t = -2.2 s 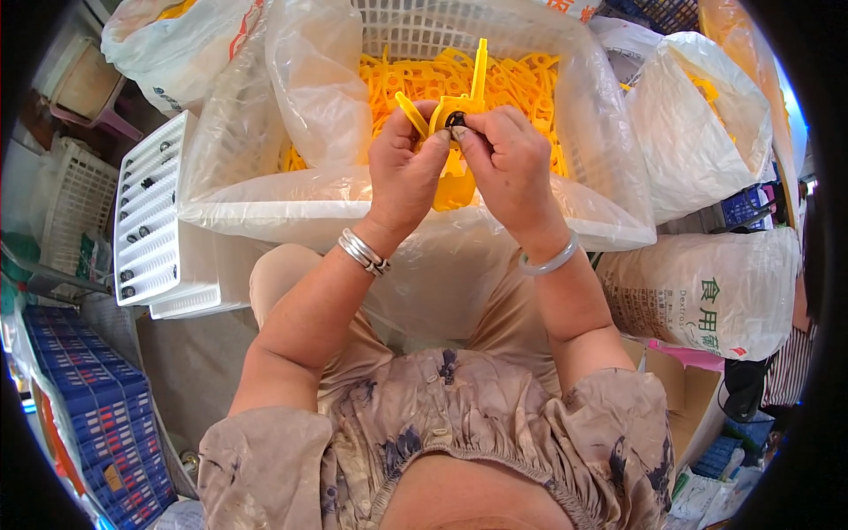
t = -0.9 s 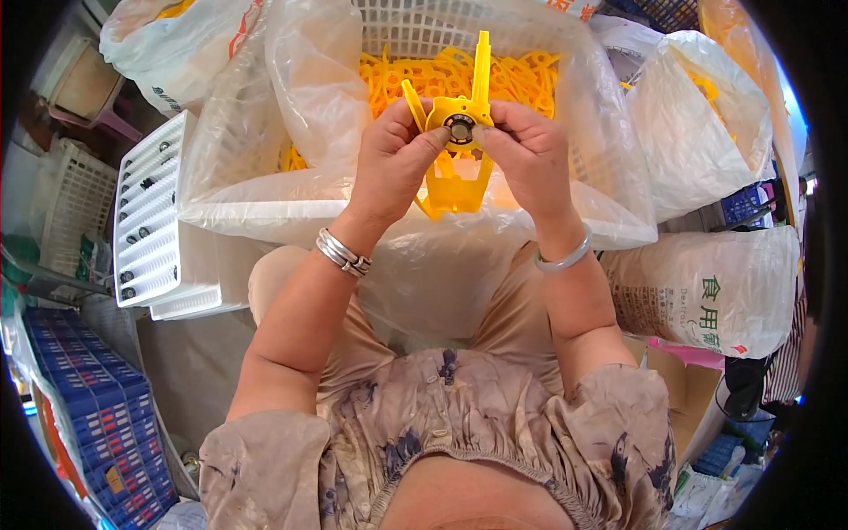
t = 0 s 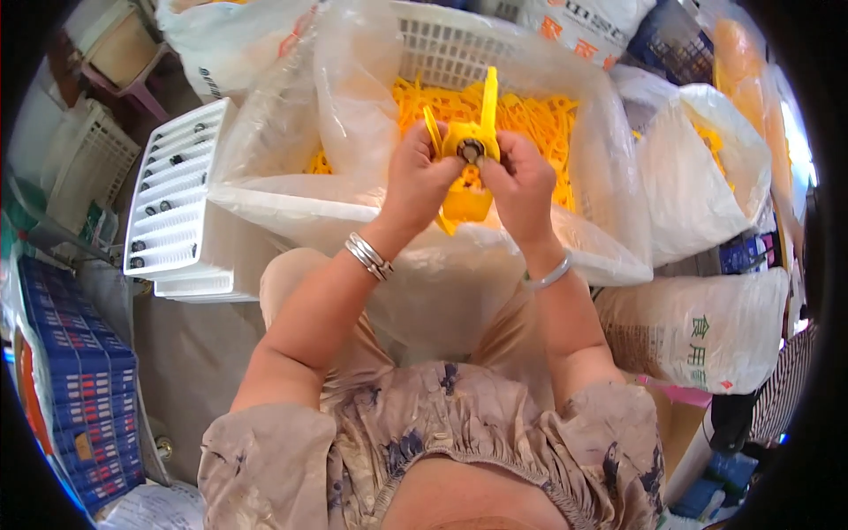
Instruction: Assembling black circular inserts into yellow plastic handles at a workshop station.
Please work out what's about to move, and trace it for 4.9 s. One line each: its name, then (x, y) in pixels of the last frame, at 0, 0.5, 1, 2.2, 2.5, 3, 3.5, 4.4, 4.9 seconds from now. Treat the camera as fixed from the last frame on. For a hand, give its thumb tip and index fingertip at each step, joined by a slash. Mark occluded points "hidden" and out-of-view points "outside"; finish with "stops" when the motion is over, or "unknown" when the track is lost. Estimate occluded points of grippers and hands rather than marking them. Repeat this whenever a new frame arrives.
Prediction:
yellow plastic handle: (469, 170) (408, 155) hidden hidden hidden hidden hidden hidden hidden
black circular insert: (470, 151) (408, 145) hidden hidden hidden hidden hidden hidden hidden
yellow plastic handle: (435, 136) (365, 135) (303, 149) (244, 197) (191, 216) (198, 201) (197, 200) (220, 186) (375, 186)
black circular insert: hidden hidden hidden hidden hidden hidden hidden (221, 95) (434, 148)
left hand: (462, 159)/(457, 137) (409, 152)/(388, 130) (237, 122)/(267, 110) (206, 146)/(267, 124) (157, 176)/(195, 140) (163, 165)/(189, 119) (160, 163)/(187, 118) (173, 169)/(193, 139) (383, 150)/(386, 150)
right hand: (488, 157)/(487, 140) (424, 154)/(423, 133) outside (199, 154)/(191, 156) (189, 156)/(174, 171) (191, 160)/(181, 174) (188, 161)/(181, 171) (217, 112)/(212, 98) (453, 114)/(427, 112)

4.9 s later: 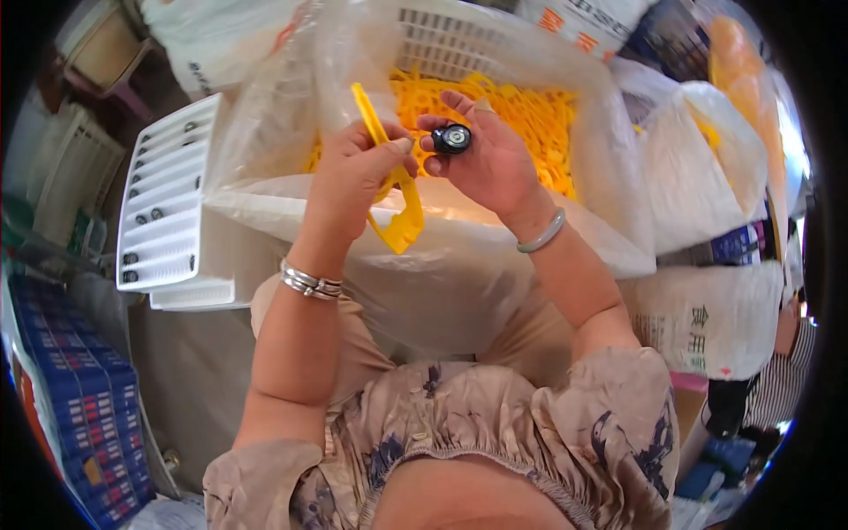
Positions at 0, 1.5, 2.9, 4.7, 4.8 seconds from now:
yellow plastic handle: (395, 179) (487, 207) (479, 176) (498, 161) (499, 162)
black circular insert: (454, 138) (505, 159) (484, 158) (498, 143) (499, 144)
left hand: (404, 139)/(405, 139) (502, 152)/(517, 167) (453, 121)/(482, 141) (490, 145)/(504, 127) (491, 144)/(506, 127)
right hand: (475, 102)/(447, 99) (520, 170)/(515, 157) (498, 168)/(501, 159) (538, 150)/(538, 140) (542, 147)/(539, 139)

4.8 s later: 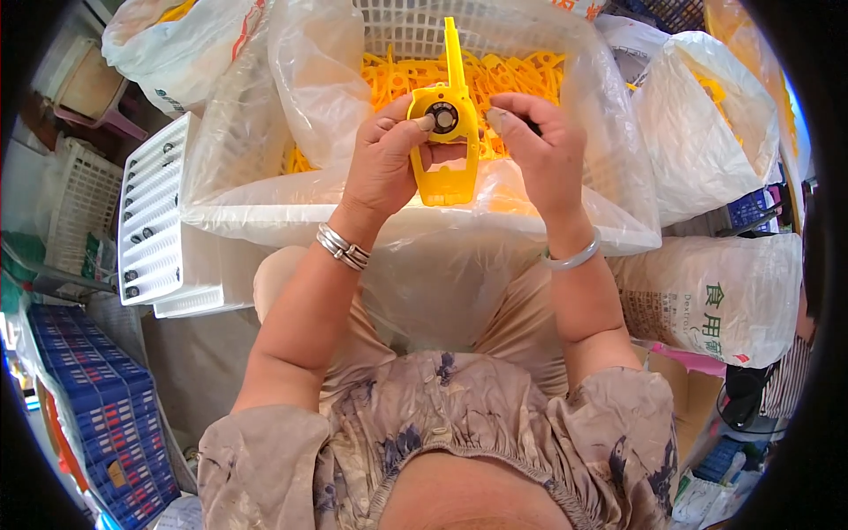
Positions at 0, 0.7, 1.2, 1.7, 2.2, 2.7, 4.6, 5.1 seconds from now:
left hand: (431, 120)/(450, 98) (442, 127)/(455, 111) (440, 140)/(437, 91) (347, 101)/(351, 93) (280, 108)/(296, 97) (292, 99)/(309, 89) (442, 125)/(453, 102) (405, 100)/(458, 111)
right hand: (494, 114)/(492, 105) (480, 122)/(477, 126) (467, 141)/(475, 143) unknown

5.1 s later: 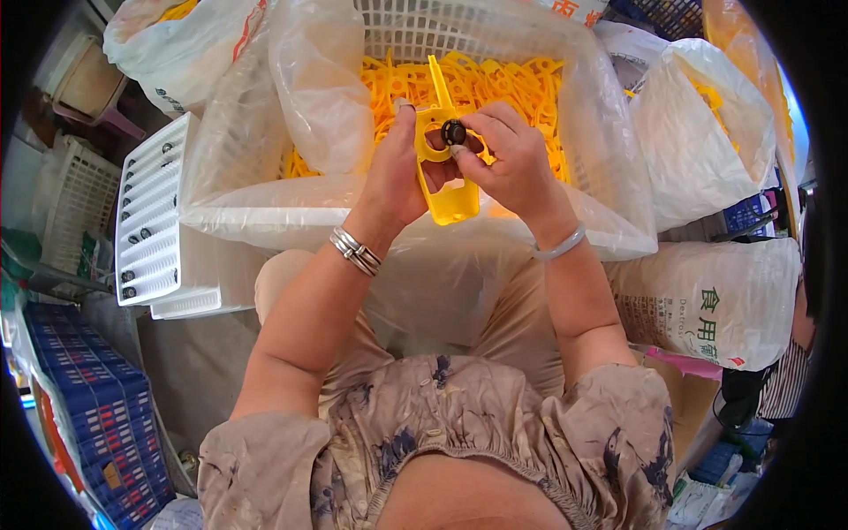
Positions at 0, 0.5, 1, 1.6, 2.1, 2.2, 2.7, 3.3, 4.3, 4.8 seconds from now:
black circular insert: hidden hidden hidden hidden (506, 173) (507, 175) (478, 172) hidden hidden hidden
left hand: (406, 105)/(458, 117) (415, 109)/(451, 120) (445, 145)/(469, 128) (438, 138)/(460, 110) (450, 142)/(458, 104) (458, 146)/(456, 102) (442, 146)/(449, 105) (332, 114)/(333, 103) (275, 114)/(299, 102) (351, 94)/(372, 106)
right hand: (465, 148)/(468, 128) (465, 158)/(463, 133) (470, 158)/(468, 136) (467, 149)/(465, 130) (479, 133)/(474, 132) (481, 135)/(474, 134) (462, 135)/(463, 141) unknown

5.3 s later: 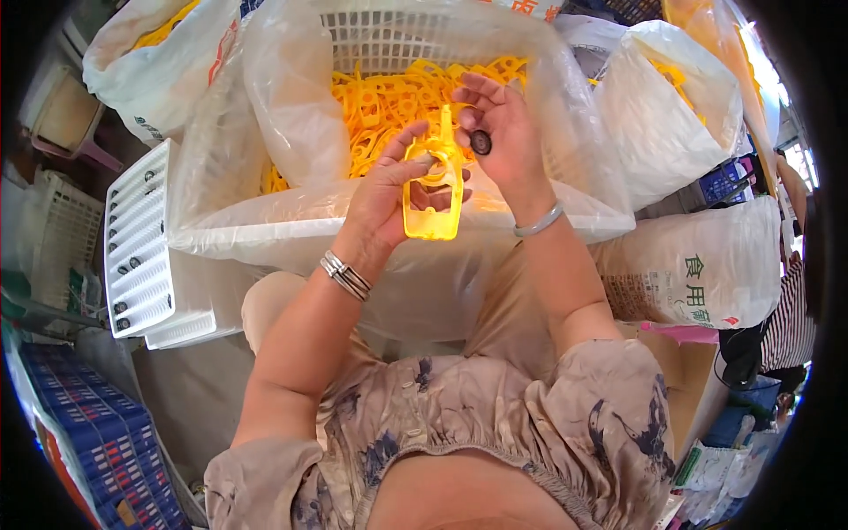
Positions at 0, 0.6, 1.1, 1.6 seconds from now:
yellow plastic handle: (435, 183) (428, 167) (415, 162) (417, 161)
black circular insert: (480, 142) (445, 154) (428, 157) (435, 141)
left hand: (433, 163)/(425, 128) (399, 128)/(417, 117) (375, 121)/(410, 112) (383, 121)/(416, 116)
right hand: (504, 83)/(465, 80) (477, 102)/(439, 77) (447, 151)/(442, 143) (447, 130)/(443, 127)

